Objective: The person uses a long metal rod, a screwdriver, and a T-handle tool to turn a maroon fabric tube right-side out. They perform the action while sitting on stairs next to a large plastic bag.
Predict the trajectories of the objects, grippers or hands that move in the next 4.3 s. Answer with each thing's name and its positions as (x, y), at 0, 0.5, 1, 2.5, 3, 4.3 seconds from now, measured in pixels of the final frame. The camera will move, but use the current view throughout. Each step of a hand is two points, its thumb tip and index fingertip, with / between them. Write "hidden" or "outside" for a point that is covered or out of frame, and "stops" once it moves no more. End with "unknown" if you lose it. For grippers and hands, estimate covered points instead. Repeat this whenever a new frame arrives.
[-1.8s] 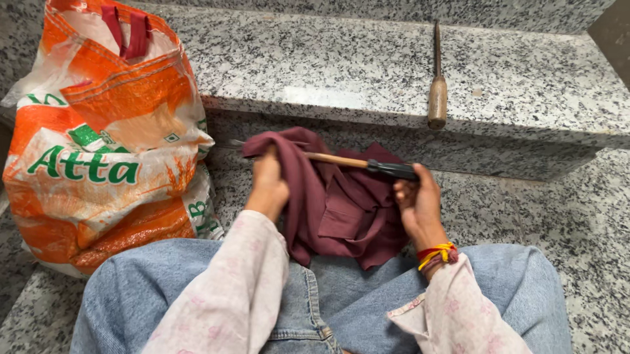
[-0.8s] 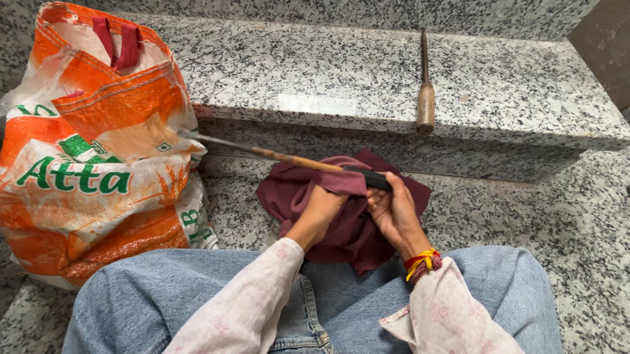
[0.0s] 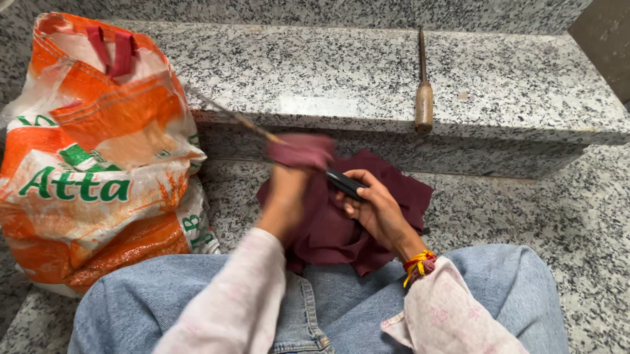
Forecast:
maroon cloth: (335, 208) (332, 205) (312, 195) (319, 194) (331, 204) (318, 199)
long screwdriver with black handle: (278, 144) (321, 161) (309, 169) (325, 161) (321, 154) (315, 165)
left hand: (311, 156)/(311, 150) (288, 143)/(286, 137) (216, 133)/(211, 127) (254, 129)/(253, 125) (288, 140)/(288, 133) (233, 136)/(230, 130)
right hand: (358, 188)/(346, 176) (379, 194)/(369, 176) (393, 209)/(388, 190) (397, 208)/(381, 192) (390, 206)/(374, 188) (394, 208)/(379, 194)

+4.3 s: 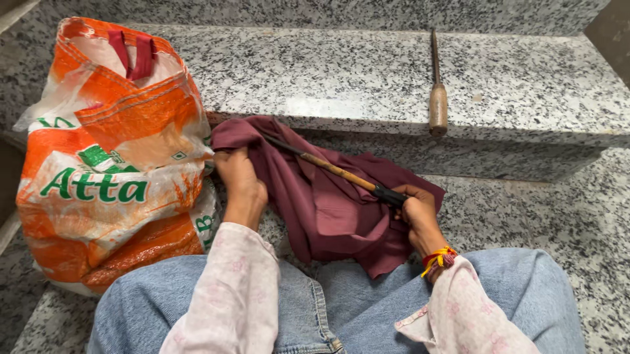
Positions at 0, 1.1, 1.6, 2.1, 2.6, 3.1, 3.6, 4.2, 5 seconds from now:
maroon cloth: (330, 199) (329, 206) (342, 207) (342, 208) (337, 205) (349, 209) (351, 211) (359, 210) (352, 205)
long screwdriver with black handle: (325, 165) (342, 171) (328, 170) (331, 168) (329, 169) (310, 141) (312, 126) (407, 138) (451, 176)
left hand: (246, 136)/(243, 131) (257, 154)/(256, 152) (274, 153)/(272, 146) (283, 162)/(282, 151) (267, 152)/(262, 145) (329, 168)/(326, 156) (340, 184)/(345, 167) (350, 202)/(353, 180) (304, 158)/(302, 145)
right hand: (404, 209)/(389, 194) (426, 190)/(419, 174) (386, 201)/(385, 190) (388, 202)/(389, 188) (394, 200)/(393, 188) (370, 206)/(361, 189) (359, 198)/(355, 176) (402, 163)/(401, 153) (477, 171)/(463, 176)

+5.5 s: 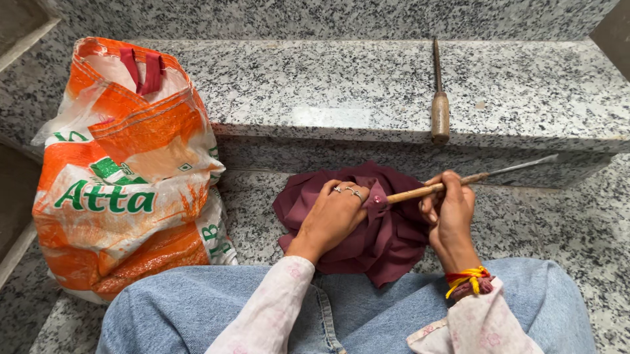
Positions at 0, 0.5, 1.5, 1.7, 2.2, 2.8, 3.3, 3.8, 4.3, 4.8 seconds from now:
long screwdriver with black handle: (443, 186) (455, 183) (450, 180) (464, 176) (433, 179) (438, 179) (486, 172) (458, 176) (449, 184) (462, 184)
left hand: (367, 210)/(364, 202) (349, 194)/(349, 183) (347, 198)/(349, 186) (321, 168)/(329, 169) (337, 166)/(352, 169) (370, 201)/(365, 205) (318, 170)/(320, 157) (392, 212)/(394, 186) (391, 215)/(370, 201) (358, 181)/(356, 182)
right hand: (449, 172)/(433, 184) (476, 171)/(458, 179) (478, 171)/(463, 172) (495, 177)/(480, 175) (461, 172)/(445, 173) (447, 167)/(431, 175) (512, 155)/(499, 167) (465, 163)/(450, 174) (455, 164)/(448, 182) (462, 168)/(454, 180)

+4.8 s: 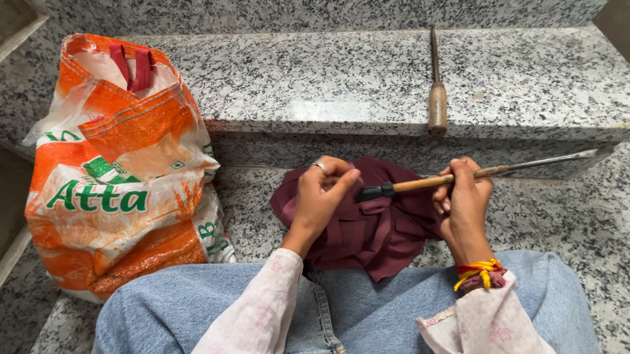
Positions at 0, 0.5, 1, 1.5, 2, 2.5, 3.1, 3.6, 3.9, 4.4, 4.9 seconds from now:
maroon cloth: (359, 218) (356, 218) (358, 217) (356, 216) (361, 218) (355, 218) (355, 213) (352, 221) (339, 219) (350, 212) (349, 215)
long screwdriver with black handle: (458, 177) (443, 178) (462, 166) (424, 174) (474, 169) (485, 143) (364, 137) (316, 183) (354, 185) (506, 98) (472, 88)
left hand: (352, 176)/(350, 177) (379, 202)/(371, 191) (360, 194)/(346, 196) (374, 206)/(360, 196) (364, 204)/(348, 193) (362, 199)/(364, 182) (319, 176)/(327, 172) (300, 165)/(304, 175) (233, 161)/(243, 172) (264, 158)/(271, 154) (272, 160)/(280, 156)
right hand: (457, 161)/(450, 174) (440, 162)/(434, 175) (466, 150)/(460, 161) (425, 160)/(410, 176) (499, 149)/(482, 163) (378, 183)/(385, 164) (369, 192)/(380, 168) (373, 214)/(373, 192) (437, 204)/(440, 186) (500, 151)/(509, 143) (473, 128)/(483, 124)

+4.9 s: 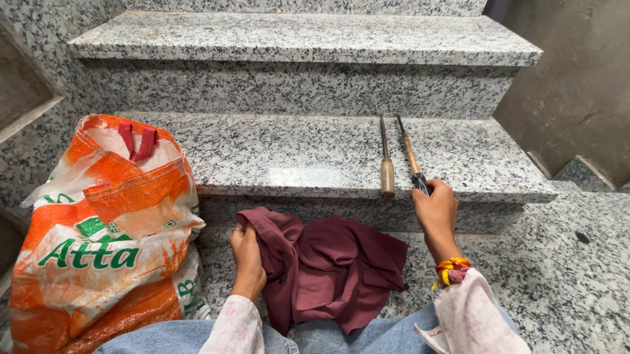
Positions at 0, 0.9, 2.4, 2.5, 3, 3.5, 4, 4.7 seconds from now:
maroon cloth: (320, 267) (312, 270) (326, 264) (329, 267) (331, 257) (327, 249) stops
yellow T-handle wrench: hidden hidden hidden hidden (42, 162) (11, 109) outside outside
orange and white Atta bag: (106, 236) hidden (125, 237) (126, 237) (101, 235) (91, 240) (95, 244) (101, 225)
left hand: (250, 218)/(257, 214) (284, 222)/(286, 213) (155, 219)/(164, 220) (131, 201)/(141, 209) (48, 169)/(40, 165) (34, 115)/(16, 116) outside outside
right hand: (416, 190)/(424, 187) (337, 239)/(321, 224) (336, 230)/(322, 229) (341, 229)/(326, 229) (357, 233)/(345, 235) (364, 224)/(352, 225) (365, 221)/(354, 221) (362, 212)/(351, 212)

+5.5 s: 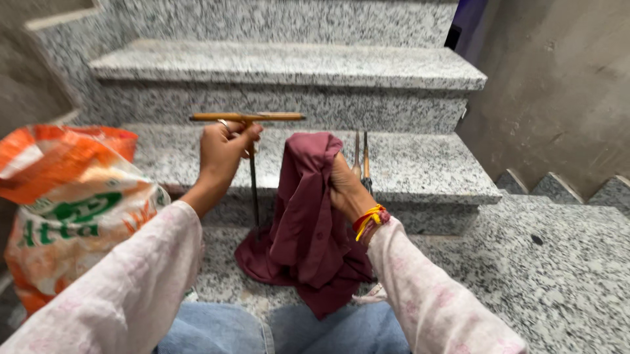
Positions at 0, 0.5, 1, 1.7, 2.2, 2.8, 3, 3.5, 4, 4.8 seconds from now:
maroon cloth: (307, 224) (294, 237) (286, 231) (280, 233) (300, 246) (314, 255) (314, 255) (314, 255) (316, 254) (307, 248)
yellow T-handle wrench: (253, 172) (263, 187) (268, 183) (253, 175) (237, 187) (259, 211) (260, 211) (264, 207) (267, 209) (264, 187)
left hand: (260, 126)/(260, 131) (266, 174)/(263, 176) (259, 183)/(252, 179) (250, 178)/(251, 167) (247, 190)/(249, 191) (255, 203)/(256, 202) (257, 202)/(257, 205) (264, 202)/(266, 198) (265, 204)/(264, 202) (264, 196)/(269, 194)
right hand: (318, 146)/(310, 142) (288, 184)/(283, 182) (270, 195)/(268, 185) (252, 184)/(249, 173) (273, 243)/(268, 239) (325, 247)/(325, 238) (333, 247)/(335, 238) (333, 238)/(329, 243) (332, 242)/(328, 244) (272, 206)/(263, 206)

